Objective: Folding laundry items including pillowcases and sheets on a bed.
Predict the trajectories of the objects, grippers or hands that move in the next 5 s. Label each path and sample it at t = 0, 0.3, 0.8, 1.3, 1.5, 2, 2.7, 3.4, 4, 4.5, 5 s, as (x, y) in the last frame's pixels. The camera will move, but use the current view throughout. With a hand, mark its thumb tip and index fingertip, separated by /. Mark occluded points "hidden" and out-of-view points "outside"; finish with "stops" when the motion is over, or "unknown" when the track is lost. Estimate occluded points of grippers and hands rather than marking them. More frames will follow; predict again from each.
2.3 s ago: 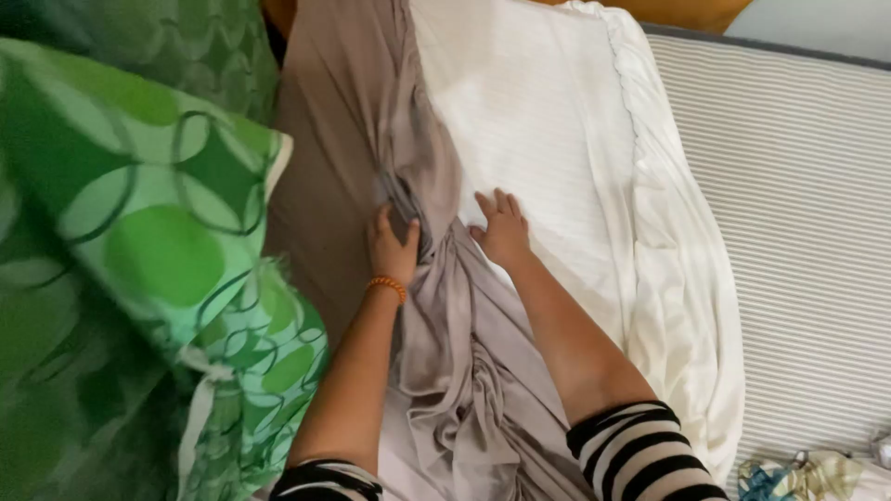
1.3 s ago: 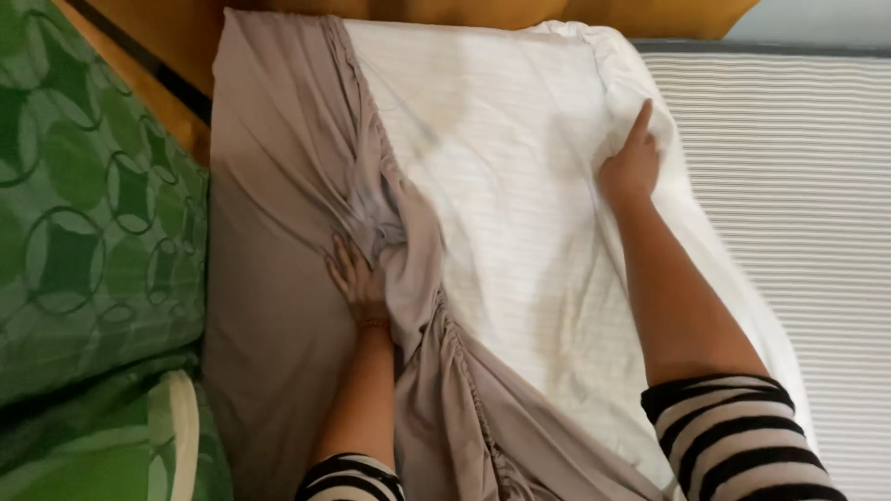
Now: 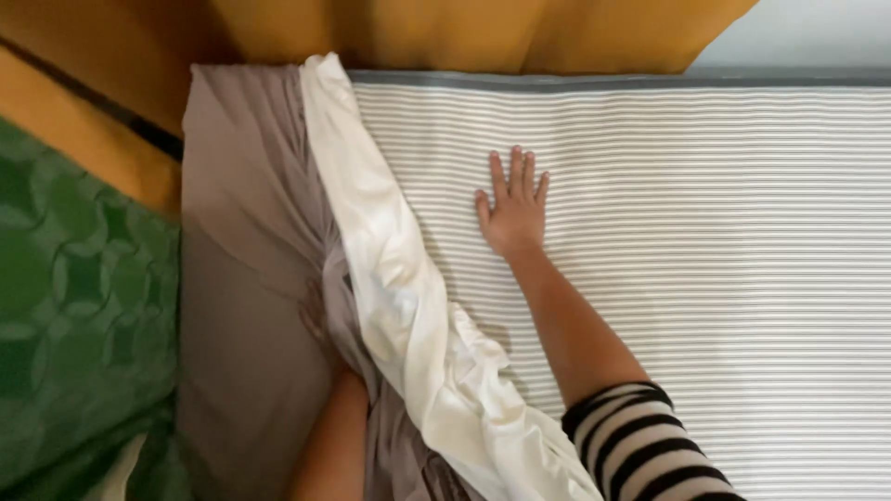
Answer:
mauve-gray fitted sheet: (271, 278) (271, 278) (288, 292) (287, 314) (305, 316) (321, 312) (323, 334) (378, 442) stops
white fitted sheet: (418, 313) (418, 313) (452, 315) (451, 333) (415, 271) (415, 271) (415, 271) (415, 271) (415, 271) (284, 257) (330, 286)
left hand: (417, 270)/(394, 230) (437, 244)/(419, 200) (449, 255)/(437, 215) (445, 264)/(436, 219) (454, 274)/(436, 225) (284, 196)/(271, 176) (158, 208)/(165, 207) (454, 384)/(446, 400) (392, 234)/(394, 217) (330, 166)/(332, 151) (208, 203)/(217, 176)
right hand: (480, 191)/(495, 152) (493, 194)/(506, 154) (492, 229)/(504, 187) (490, 235)/(504, 187) (424, 226)/(422, 185) (421, 224)/(413, 192) (421, 230)/(413, 199) (423, 228)/(417, 196) (427, 220)/(420, 187) (424, 220)/(415, 187) (422, 225)/(410, 192)

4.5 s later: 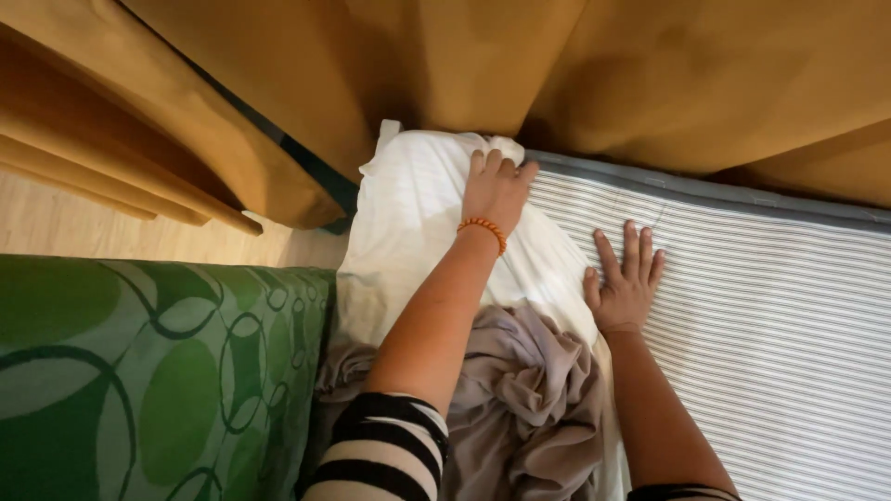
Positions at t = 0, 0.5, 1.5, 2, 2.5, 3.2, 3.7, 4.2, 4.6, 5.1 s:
white fitted sheet: (445, 250) (472, 291) (482, 311) outside stops
left hand: (522, 184)/(529, 170) (397, 177)/(412, 155) (360, 255)/(369, 258) (462, 359)/(452, 343) (537, 359)/(525, 347) (578, 445)/(552, 404) outside/(585, 464) outside outside outside
right hand: (592, 266)/(597, 232) (588, 271)/(591, 237) (590, 278)/(598, 245) (594, 280)/(607, 249) (589, 269)/(611, 232) (530, 411)/(529, 403) outside/(578, 495) outside outside outside

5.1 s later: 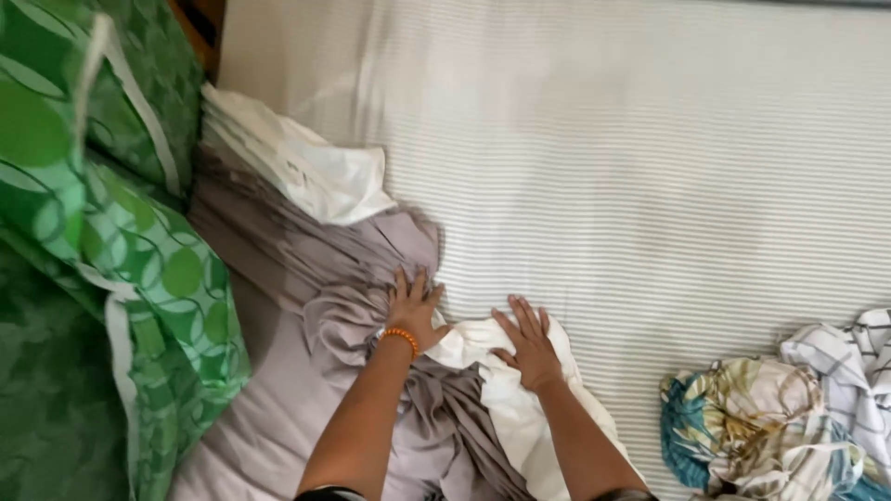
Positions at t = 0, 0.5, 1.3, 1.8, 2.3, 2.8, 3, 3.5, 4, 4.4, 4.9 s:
mauve-gray fitted sheet: (341, 341) (341, 341) (319, 423) (305, 454) (358, 499) (371, 495) outside (332, 490) (342, 473) (356, 465) (350, 471)
white fitted sheet: (501, 355) (501, 355) (501, 355) (516, 357) (505, 379) (500, 374) (497, 360) (501, 369) (498, 357) (504, 359) (523, 368)
left hand: (448, 329)/(439, 282) (429, 331)/(427, 284) (369, 427)/(372, 410) outside (320, 455)/(266, 438) (339, 457)/(341, 451) (359, 490)/(358, 482) outside (371, 448)/(361, 444) (416, 452)/(408, 445) (447, 482)/(446, 467)
right hand: (492, 350)/(495, 309) (474, 346)/(485, 309) (363, 370)/(377, 343) (357, 491)/(375, 457) outside outside outside/(443, 500) outside/(398, 478) outside outside (402, 499)/(409, 452)

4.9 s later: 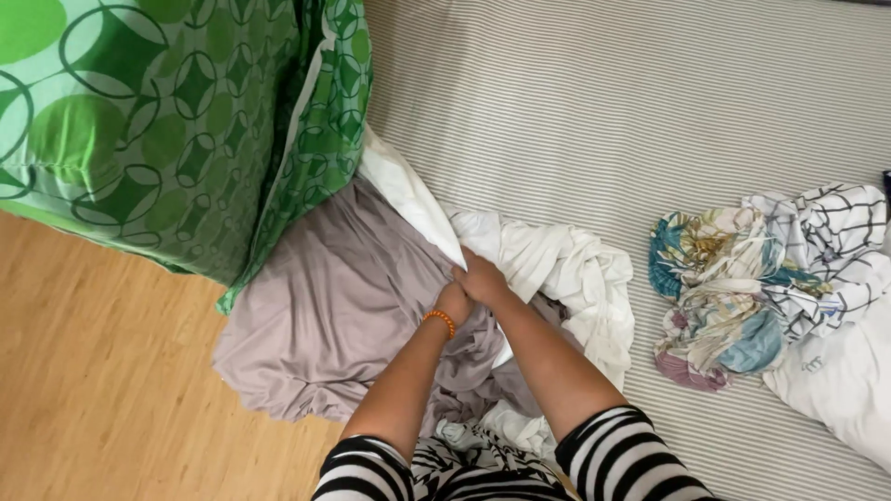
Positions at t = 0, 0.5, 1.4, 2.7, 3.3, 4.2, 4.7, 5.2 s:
mauve-gray fitted sheet: (376, 313) (379, 313) (393, 314) (402, 317) (390, 317) (393, 332) (382, 339) (378, 330)
white fitted sheet: (522, 264) (517, 263) (527, 252) (508, 241) (504, 252) (501, 261) stops
left hand: (474, 289)/(471, 287) (425, 267)/(426, 263) (499, 270)/(493, 277) (473, 275)/(475, 269) (460, 293)/(459, 283) (448, 291)/(451, 292) (485, 298)/(482, 300) (478, 321)/(484, 320)
right hand: (453, 269)/(459, 247) (485, 268)/(484, 270) (543, 257)/(544, 243) (574, 259)/(555, 246) (499, 281)/(492, 272) (580, 302)/(563, 293) (466, 269)/(465, 256) (467, 290)/(472, 296)

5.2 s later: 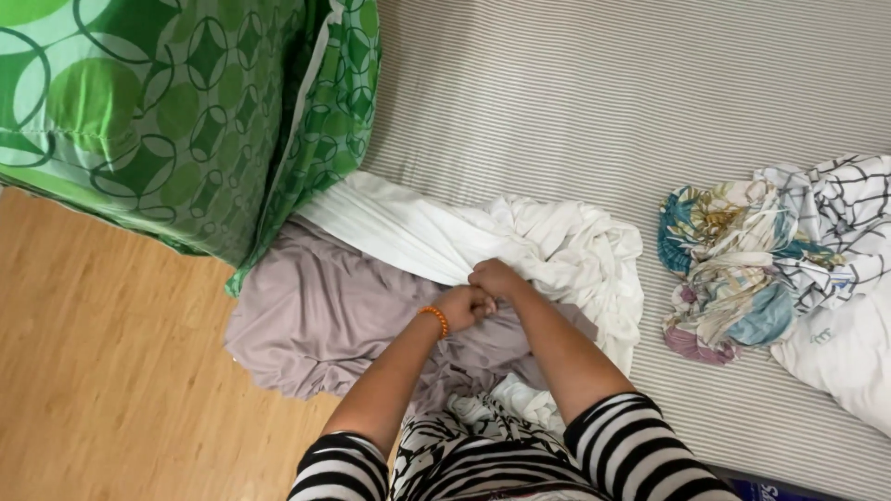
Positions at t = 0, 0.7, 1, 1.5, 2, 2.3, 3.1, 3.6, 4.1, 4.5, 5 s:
mauve-gray fitted sheet: (383, 320) (423, 335) (404, 337) (405, 333) (390, 329) (378, 327) (395, 356) (409, 357) (407, 366) (376, 369) (381, 371)
white fitted sheet: (501, 248) (517, 255) (509, 259) (501, 252) (493, 255) (485, 257) (497, 291) (497, 287) (481, 300) (467, 308) (461, 305)
left hand: (482, 311)/(488, 309) (431, 287)/(434, 280) (467, 294)/(457, 296) (428, 303)/(426, 271) (385, 322)/(384, 289) (346, 325)/(340, 286) (361, 312)/(368, 305) (378, 327)/(378, 316) (367, 327)/(363, 302) (326, 337)/(328, 319) (305, 331)/(301, 328)
right hand: (471, 280)/(475, 286) (539, 298)/(532, 296) (558, 273)/(565, 278) (528, 274)/(532, 259) (437, 304)/(429, 267) (425, 296)/(414, 286) (463, 343)/(452, 334) (491, 319)/(481, 311) (365, 347)/(345, 310) (368, 336)/(355, 325) (370, 338)/(358, 328)

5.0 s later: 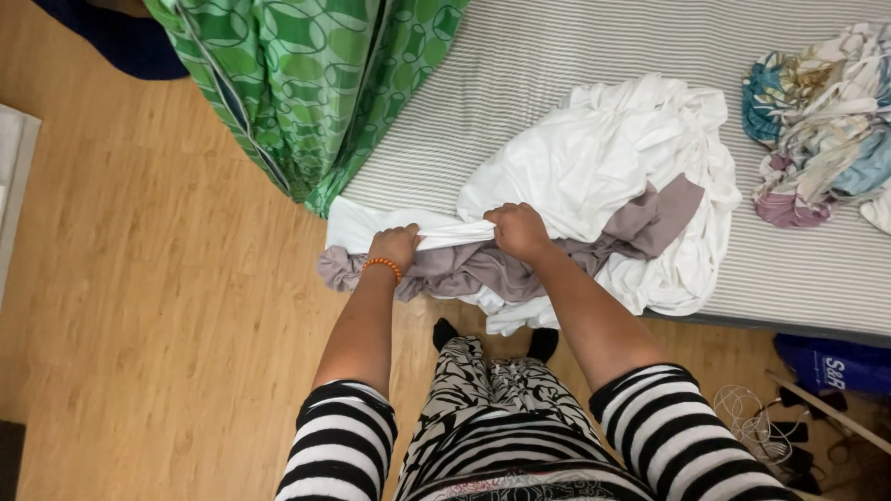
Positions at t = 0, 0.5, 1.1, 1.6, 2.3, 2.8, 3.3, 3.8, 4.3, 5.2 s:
mauve-gray fitted sheet: (501, 269) (516, 265) (558, 255) (570, 254) (560, 261) (548, 262) (570, 252) (598, 245) (617, 236) (604, 242)
left hand: (422, 236)/(414, 236) (437, 229)/(426, 245) (446, 228)/(439, 246) (448, 242)/(444, 221) (416, 250)/(404, 255) (440, 241)/(429, 250) (469, 228)/(461, 220) (538, 236)/(528, 215) (532, 242)/(527, 229) (511, 267)/(500, 259)
right hand: (500, 227)/(486, 219) (515, 226)/(503, 220) (504, 251)/(481, 217) (477, 234)/(463, 223) (486, 234)/(485, 230) (511, 219)/(512, 216) (545, 224)/(540, 201) (563, 222)/(555, 211) (563, 260)/(549, 220) (574, 233)/(564, 229)

